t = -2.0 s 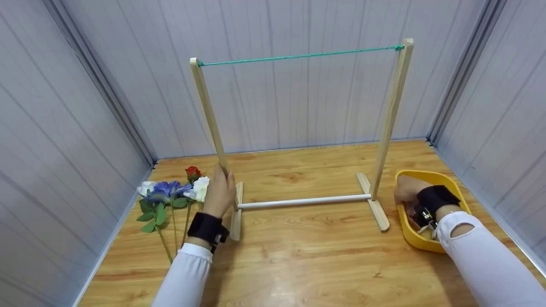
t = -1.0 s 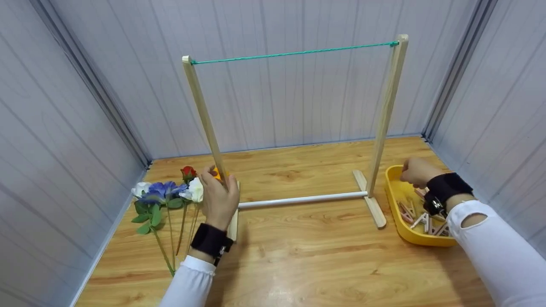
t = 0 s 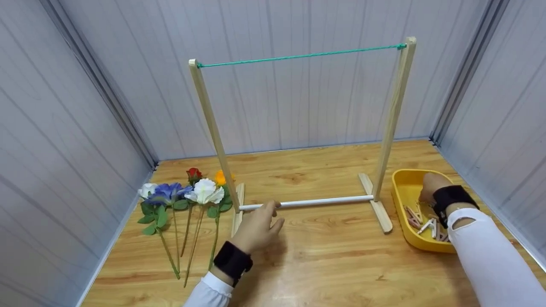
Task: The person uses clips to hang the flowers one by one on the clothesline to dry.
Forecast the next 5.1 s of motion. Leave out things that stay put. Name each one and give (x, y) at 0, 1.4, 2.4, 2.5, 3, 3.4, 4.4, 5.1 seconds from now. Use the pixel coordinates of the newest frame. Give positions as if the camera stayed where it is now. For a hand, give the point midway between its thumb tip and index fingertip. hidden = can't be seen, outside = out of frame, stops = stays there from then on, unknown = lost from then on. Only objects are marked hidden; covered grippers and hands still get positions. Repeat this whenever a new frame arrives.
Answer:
pink clothespin: hidden hidden (377, 176) (371, 178) (340, 194) (323, 203) (318, 218) (318, 226)
left hand: (279, 211) (282, 214) (286, 205) (288, 203) (306, 205) (317, 208) (311, 217) (310, 224)
right hand: (422, 196) (417, 177) (375, 171) (370, 174) (342, 190) (325, 201) (319, 218) (322, 227)

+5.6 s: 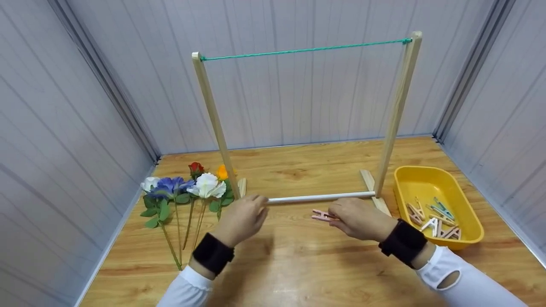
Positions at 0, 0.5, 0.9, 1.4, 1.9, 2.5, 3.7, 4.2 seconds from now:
pink clothespin: (322, 216) (325, 219) (324, 223) (325, 223) (325, 223) (327, 222) (320, 195) (313, 168)
orange artificial flower: (220, 200) (220, 200) (220, 200) (220, 201) (221, 201) (228, 202) (224, 182) (224, 169)
left hand: (266, 206) (226, 209) (221, 225) (219, 226) (222, 221) (229, 216) (222, 167) (223, 155)
right hand: (329, 219) (331, 223) (332, 227) (332, 227) (333, 227) (334, 226) (328, 200) (322, 173)

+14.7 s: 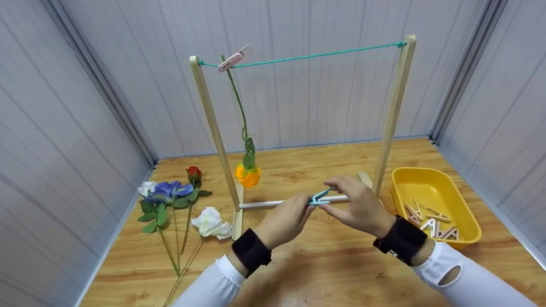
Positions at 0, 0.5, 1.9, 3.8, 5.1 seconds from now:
light blue clothespin: (320, 199) (317, 204) (319, 206) (328, 210) (328, 212)
large white artificial flower: (201, 240) (201, 240) (201, 240) (206, 228) (209, 222)
left hand: (311, 204) (308, 206) (276, 205) (207, 232) (208, 234)
right hand: (320, 194) (319, 204) (325, 211) (333, 215) (335, 218)

